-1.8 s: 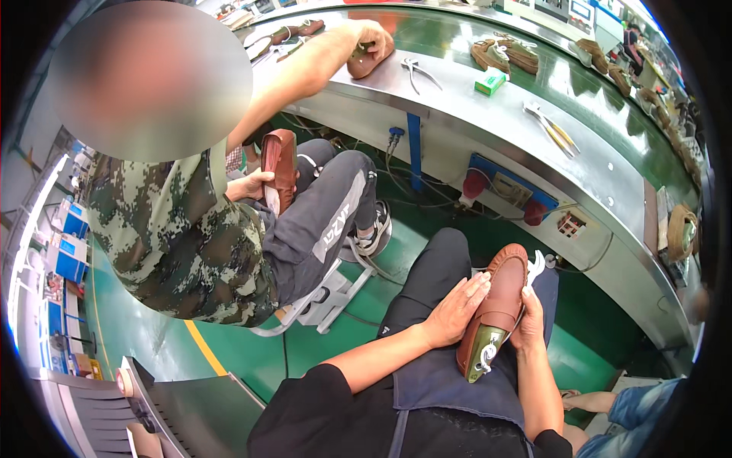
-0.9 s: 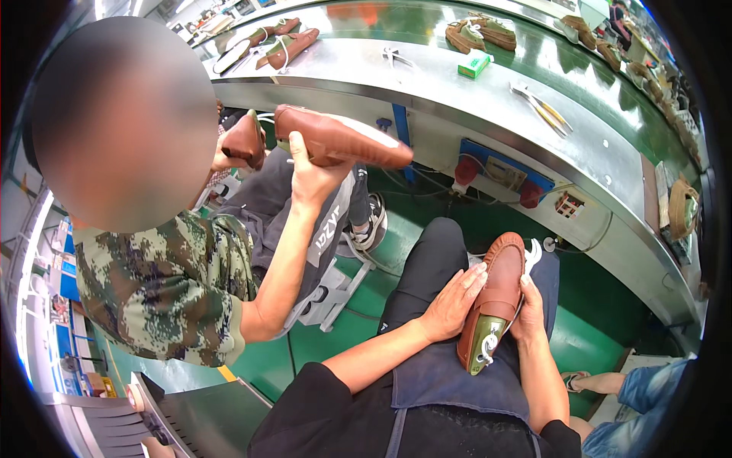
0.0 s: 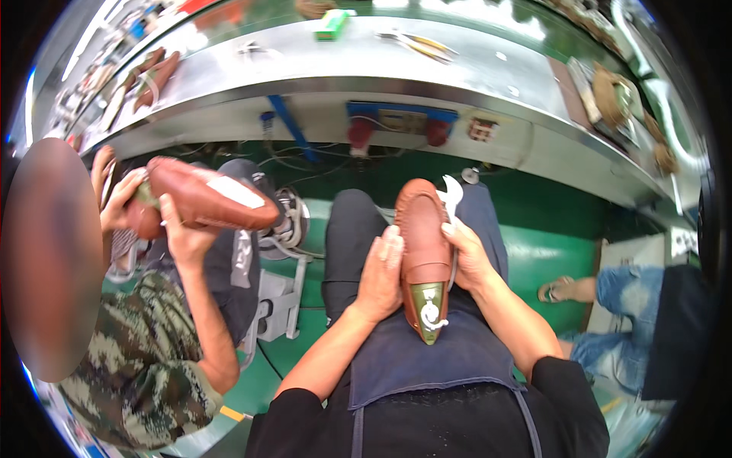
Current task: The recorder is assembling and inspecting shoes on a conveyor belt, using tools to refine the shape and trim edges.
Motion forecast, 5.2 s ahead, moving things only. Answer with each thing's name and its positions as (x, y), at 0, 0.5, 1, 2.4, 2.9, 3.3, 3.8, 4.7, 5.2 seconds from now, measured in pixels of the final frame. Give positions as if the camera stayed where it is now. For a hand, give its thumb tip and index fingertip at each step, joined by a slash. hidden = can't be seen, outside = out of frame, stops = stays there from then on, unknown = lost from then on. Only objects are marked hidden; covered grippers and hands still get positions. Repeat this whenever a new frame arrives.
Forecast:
brown leather loafer on green last: (423, 258) (427, 259) (428, 263) (438, 275) (444, 272) (443, 275) (444, 273) (440, 263) (440, 262)
metal lasting pliers: (452, 208) (455, 217) (456, 222) (491, 226) (500, 228) (470, 271) (457, 276) (462, 257) (453, 252)
left hand: (413, 269)/(403, 238) (421, 272)/(407, 237) (426, 275)/(410, 234) (426, 261)/(424, 253) (438, 285)/(426, 254) (441, 292)/(432, 251) (441, 293)/(433, 251) (433, 256)/(426, 235) (430, 255)/(422, 232)
right hand: (447, 224)/(429, 211) (452, 224)/(436, 216) (454, 224)/(433, 222) (469, 241)/(479, 228) (479, 244)/(487, 234) (478, 284)/(477, 267) (480, 285)/(472, 274) (470, 274)/(467, 266) (459, 269)/(463, 259)

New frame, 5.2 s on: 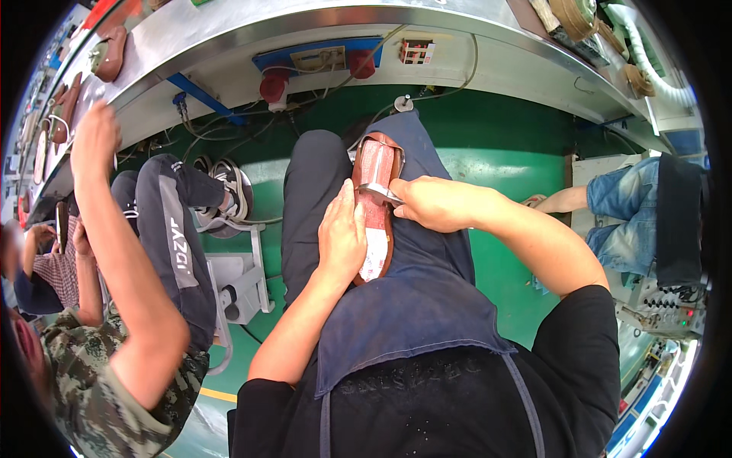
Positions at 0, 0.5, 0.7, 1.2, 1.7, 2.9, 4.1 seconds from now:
metal lasting pliers: (385, 195) (377, 207) (386, 205) (364, 149) (367, 141) (361, 199) (380, 212)
left hand: (360, 203)/(347, 179) (358, 164)/(362, 148) (363, 165)/(364, 146) (363, 172)/(359, 149) (365, 178)/(360, 154) (359, 214)/(339, 189) (362, 240)/(337, 198)
right hand: (397, 213)/(401, 199) (406, 224)/(408, 213) (418, 216)/(417, 205) (402, 168)/(364, 137) (394, 170)/(362, 136) (383, 221)/(358, 180) (398, 221)/(396, 206)

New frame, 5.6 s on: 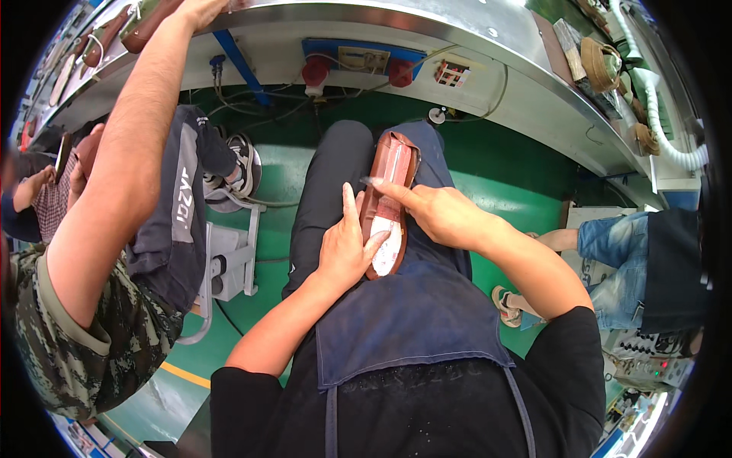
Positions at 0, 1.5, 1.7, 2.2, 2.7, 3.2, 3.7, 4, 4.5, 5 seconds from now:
brown leather loafer on green last: (388, 206) (389, 198) (387, 206) (379, 201) (393, 178) (390, 172) (391, 166) (390, 160) (359, 169) (355, 165)
metal lasting pliers: (380, 185) (374, 208) (411, 202) (448, 186) (458, 102) (432, 143) (413, 141) (401, 143) (363, 157) (362, 154)
left hand: (388, 233)/(344, 183) (389, 234)/(345, 184) (387, 225)/(356, 181) (397, 154)/(393, 136) (409, 141)/(397, 110) (384, 100)/(401, 104) (394, 98)/(404, 104) (389, 107)/(395, 105) (345, 126)/(355, 115) (340, 126)/(352, 114)
right hand: (412, 215)/(380, 176) (409, 237)/(390, 200) (415, 226)/(422, 173) (443, 202)/(445, 176) (454, 133)/(459, 97) (429, 143)/(429, 139) (415, 151)/(408, 149) (406, 171)/(408, 150) (379, 190)/(381, 162) (377, 189)/(381, 155)

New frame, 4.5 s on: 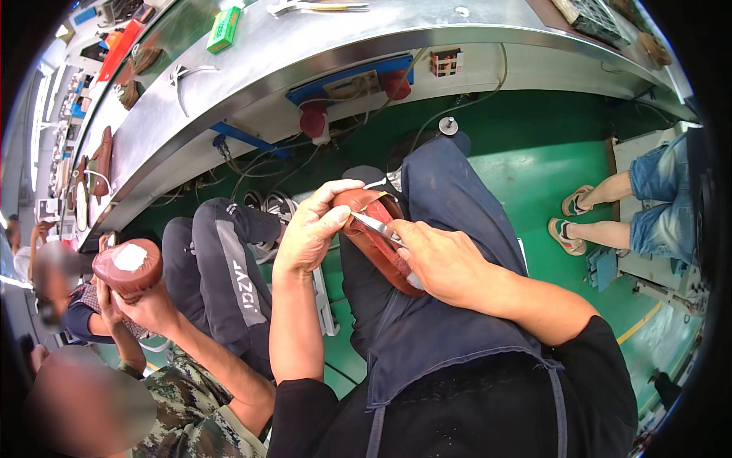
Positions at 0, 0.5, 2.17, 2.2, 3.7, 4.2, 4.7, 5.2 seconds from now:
brown leather loafer on green last: (380, 243) (374, 242) (385, 248) (383, 250) (411, 239) stops
metal lasting pliers: (380, 228) (377, 228) (383, 225) (381, 228) (435, 199) (400, 177) (395, 193) (378, 193)
left hand: (348, 210)/(359, 183) (344, 211)/(354, 185) (339, 204)/(350, 182) (339, 206)/(349, 184) (413, 215)/(385, 166) (405, 212)/(383, 167) stops
right hand: (406, 254)/(399, 226) (402, 256)/(395, 224) (393, 233)/(407, 247) (392, 235)/(405, 248) (453, 222)/(437, 187) (423, 219)/(406, 180) (419, 210)/(399, 181) (415, 217)/(392, 187)

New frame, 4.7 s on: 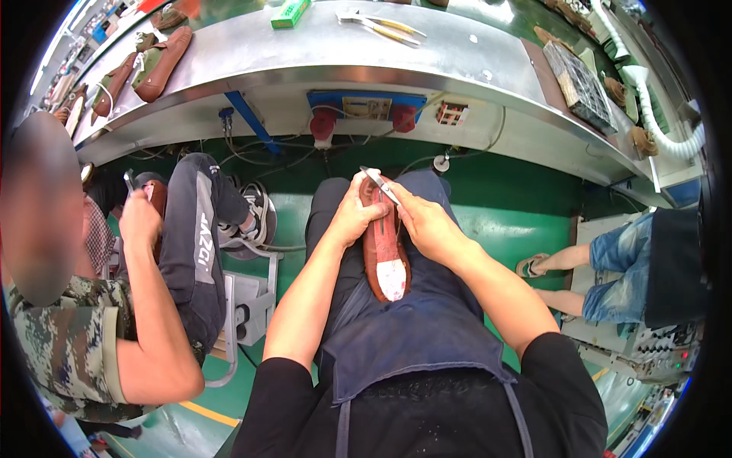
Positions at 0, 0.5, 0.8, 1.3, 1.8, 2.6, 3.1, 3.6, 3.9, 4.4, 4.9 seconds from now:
brown leather loafer on green last: (384, 239) (381, 239) (379, 235) (382, 235) (379, 247) (392, 233) (421, 256) (425, 255) (427, 255) (429, 255) (428, 248)
metal lasting pliers: (384, 189) (375, 179) (371, 187) (390, 178) (427, 198) (461, 200) (458, 187) (492, 185) (487, 208) (447, 268) (442, 257)
left hand: (388, 208)/(378, 170) (384, 210)/(374, 172) (385, 207)/(373, 169) (386, 209)/(372, 168) (370, 193)/(366, 184) (332, 239)/(329, 221) (404, 299)/(389, 261) (417, 263)/(405, 237) (411, 252)/(410, 240) (413, 255)/(410, 243) (415, 280)/(399, 244)
right hand: (401, 209)/(391, 180) (399, 208)/(387, 178) (392, 208)/(379, 183) (403, 213)/(391, 182) (419, 223)/(416, 205) (456, 217)/(448, 210) (451, 211)/(446, 203) (475, 207)/(478, 194) (478, 223)/(474, 213) (449, 280)/(442, 281) (450, 270)/(456, 262)

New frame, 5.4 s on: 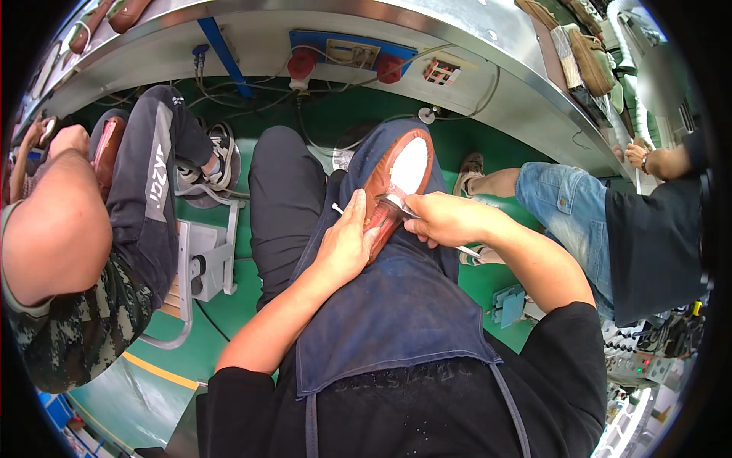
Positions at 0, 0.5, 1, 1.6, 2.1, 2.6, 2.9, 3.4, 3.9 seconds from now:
metal lasting pliers: (400, 207) (394, 202) (400, 209) (416, 197) (409, 193) (408, 180) (409, 179) (388, 172) (377, 193)
left hand: (376, 229)/(358, 188) (373, 225)/(357, 180) (382, 195)/(358, 172) (386, 201)/(368, 165) (385, 203)/(363, 166) (383, 201)/(359, 163) (389, 200)/(357, 160) (384, 201)/(364, 167) (389, 220)/(357, 166)
right hand: (408, 225)/(416, 223) (407, 220)/(416, 207) (415, 226)/(423, 213) (418, 213)/(425, 217) (419, 213)/(426, 205) (418, 195)/(425, 182) (414, 193)/(423, 182) (415, 205)/(388, 166) (408, 226)/(376, 194)

